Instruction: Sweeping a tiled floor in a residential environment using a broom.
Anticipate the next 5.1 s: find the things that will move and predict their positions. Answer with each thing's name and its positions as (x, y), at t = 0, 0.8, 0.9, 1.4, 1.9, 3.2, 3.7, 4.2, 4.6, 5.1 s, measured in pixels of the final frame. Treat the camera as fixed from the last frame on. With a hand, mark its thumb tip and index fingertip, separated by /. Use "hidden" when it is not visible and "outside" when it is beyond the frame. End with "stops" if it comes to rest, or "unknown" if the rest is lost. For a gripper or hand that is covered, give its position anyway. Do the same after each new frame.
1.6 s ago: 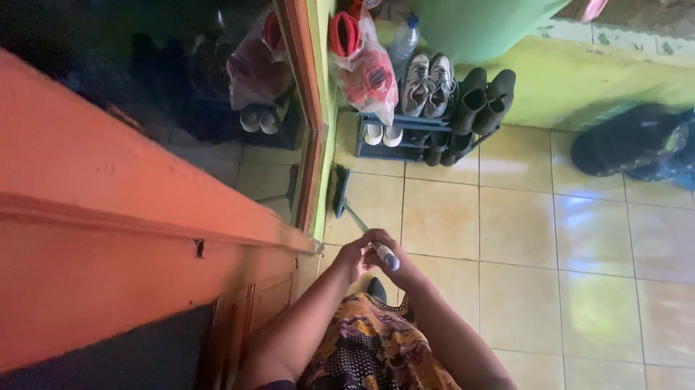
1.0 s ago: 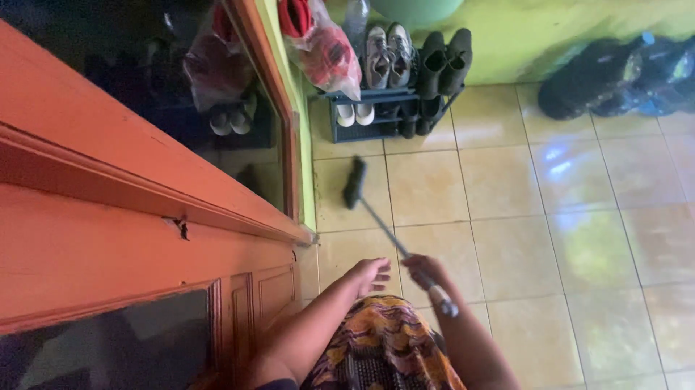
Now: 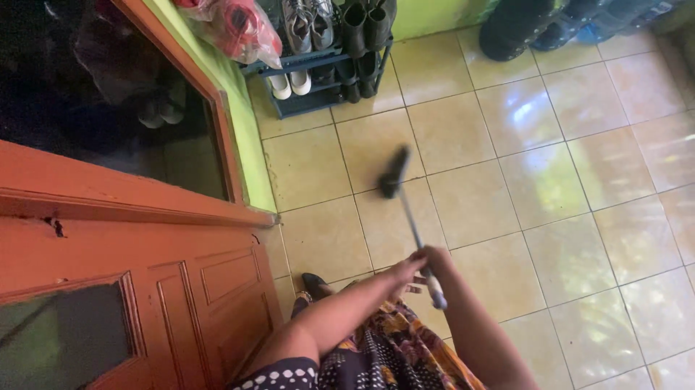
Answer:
broom with blue-gray handle and black bristles: (412, 222) (426, 255) (466, 241) (357, 231) (440, 204) (352, 161) (413, 133) (440, 134) (513, 173) (454, 113)
left hand: (427, 256)/(429, 255) (415, 264)/(419, 269) (427, 263)/(431, 267) (395, 249)/(396, 253) (417, 236)/(421, 242) (372, 180)/(373, 190) (392, 147)/(390, 157) (422, 148)/(419, 154) (450, 149)/(446, 155) (453, 129)/(450, 137)
right hand: (416, 252)/(412, 252) (462, 283)/(460, 283) (487, 266)/(483, 272) (383, 260)/(376, 254) (460, 231)/(458, 234) (379, 198)/(376, 198) (439, 153)/(437, 159) (449, 169)/(446, 162) (533, 207)/(535, 203) (460, 144)/(458, 139)

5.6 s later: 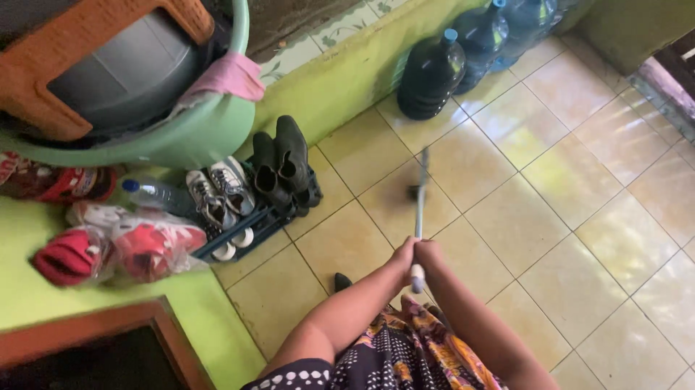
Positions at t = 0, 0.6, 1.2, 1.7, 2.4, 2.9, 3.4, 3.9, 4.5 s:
broom with blue-gray handle and black bristles: (419, 217) (377, 200) (378, 182) (470, 166) (424, 152) (454, 167) (425, 149) (496, 185) (365, 194)
left hand: (418, 237)/(424, 248) (402, 222)/(409, 230) (407, 199)/(412, 206) (435, 193)/(436, 200) (416, 172)/(420, 182) (432, 181)/(436, 190) (414, 169)/(416, 176) (410, 192)/(413, 196) (401, 204)/(408, 214)
right hand: (414, 241)/(412, 249) (404, 228)/(397, 224) (403, 205)/(395, 203) (467, 192)/(467, 194) (447, 174)/(446, 174) (459, 198)/(456, 195) (443, 174)/(438, 172) (517, 215)/(514, 213) (392, 213)/(388, 216)

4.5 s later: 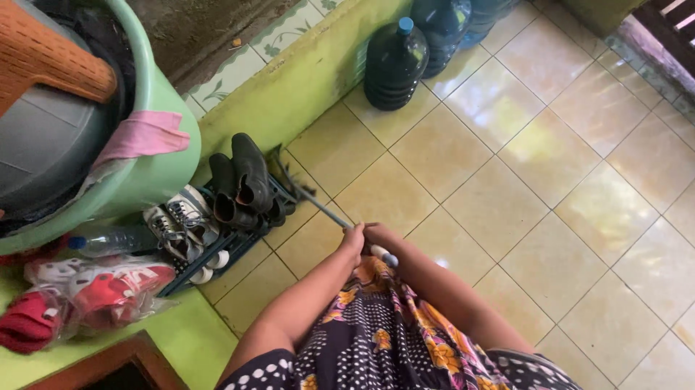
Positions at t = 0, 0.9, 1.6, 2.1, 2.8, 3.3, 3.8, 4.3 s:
broom with blue-gray handle and black bristles: (330, 214) (346, 245) (381, 262) (497, 296) (446, 319) outside (438, 324) (435, 369)
left hand: (368, 221)/(377, 229) (382, 262)/(394, 275) (399, 283)/(407, 296) (452, 322)/(453, 327) (442, 329)/(440, 335) outside (427, 302)/(421, 316) (401, 384)/(391, 386)
right hand: (359, 231)/(357, 233) (378, 277)/(373, 271) (397, 306)/(393, 296) (493, 330)/(494, 332) (461, 362)/(455, 349) outside (417, 297)/(414, 297) (390, 366)/(401, 365)

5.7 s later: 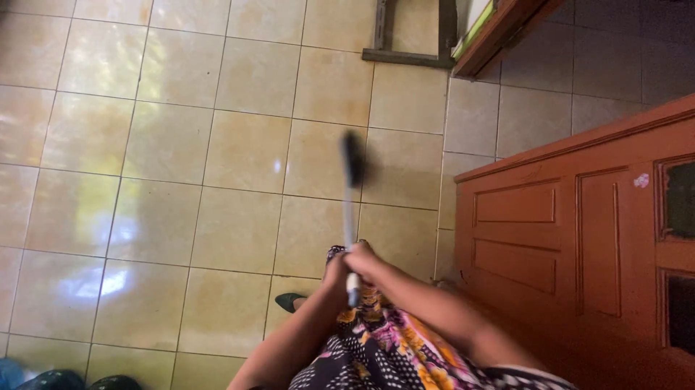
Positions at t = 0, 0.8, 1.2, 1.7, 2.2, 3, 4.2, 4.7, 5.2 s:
broom with blue-gray handle and black bristles: (350, 217) (356, 188) (218, 179) (332, 139) (308, 130) (338, 89) (308, 34) (384, 47) (401, 37)
left hand: (347, 250)/(360, 252) (354, 217)/(361, 217) (264, 196)/(277, 194) (305, 175)/(318, 181) (339, 143)/(353, 154) (368, 110)/(379, 119) (339, 80)/(345, 87) (369, 85)/(372, 88) (377, 94)/(380, 100)
right hand: (344, 257)/(342, 256) (345, 220)/(350, 220) (265, 207)/(258, 200) (329, 183)/(331, 179) (353, 165)/(345, 162) (372, 124)/(369, 123) (341, 97)/(336, 87) (369, 90)/(368, 92) (389, 90)/(399, 81)

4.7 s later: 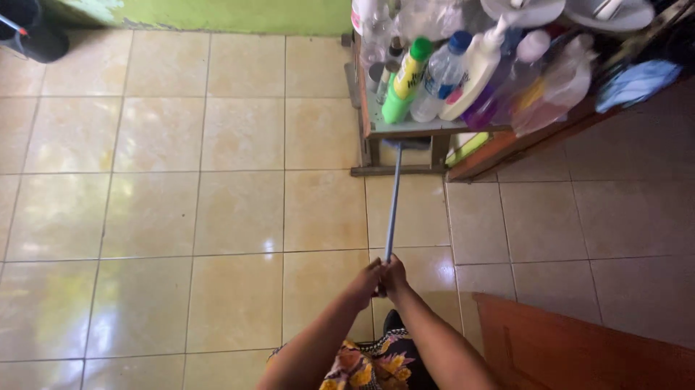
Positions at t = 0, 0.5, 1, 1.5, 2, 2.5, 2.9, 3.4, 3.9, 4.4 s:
broom with blue-gray handle and black bristles: (393, 211) (402, 175) (402, 174) (401, 233) (370, 261) (489, 265) (342, 278) (357, 235) (215, 275) (317, 165)
left hand: (385, 266)/(386, 260) (388, 247)/(389, 244) (387, 234)/(388, 232) (397, 273)/(404, 275) (405, 274)/(407, 282) (445, 308)/(448, 304) (368, 305)/(377, 304) (311, 288)/(323, 281) (239, 271)/(255, 268) (246, 207)/(264, 208)
right hand: (382, 259)/(381, 261) (398, 234)/(406, 220) (404, 228)/(411, 213) (397, 291)/(398, 274) (452, 355)/(438, 315) (478, 305)/(481, 301) (373, 301)/(366, 299) (370, 285)/(371, 271) (270, 298)/(264, 291) (319, 204)/(325, 200)

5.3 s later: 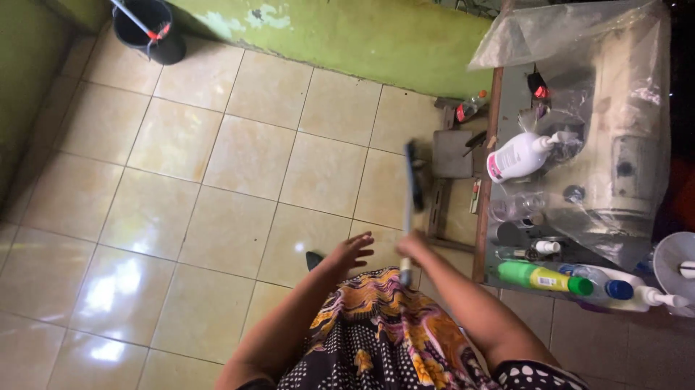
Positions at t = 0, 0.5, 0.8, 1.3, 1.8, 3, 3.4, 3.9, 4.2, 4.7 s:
broom with blue-gray handle and black bristles: (408, 217) (332, 179) (413, 153) (358, 103) (391, 89) (465, 52) (407, 49) (289, 48) (289, 34) (366, 66)
left hand: (365, 236)/(369, 232) (323, 187)/(329, 187) (329, 177)/(337, 181) (361, 116)/(365, 122) (392, 102)/(400, 118) (449, 64)/(456, 77) (387, 64)/(397, 69) (301, 53)/(315, 53) (328, 80)/(335, 79) (396, 143)/(401, 144)
right hand: (400, 248)/(405, 243) (369, 216)/(363, 201) (402, 185)/(404, 184) (381, 128)/(372, 123) (391, 108)/(385, 111) (447, 62)/(446, 67) (386, 58)/(386, 64) (304, 69)/(302, 67) (328, 88)/(319, 65) (391, 150)/(393, 123)

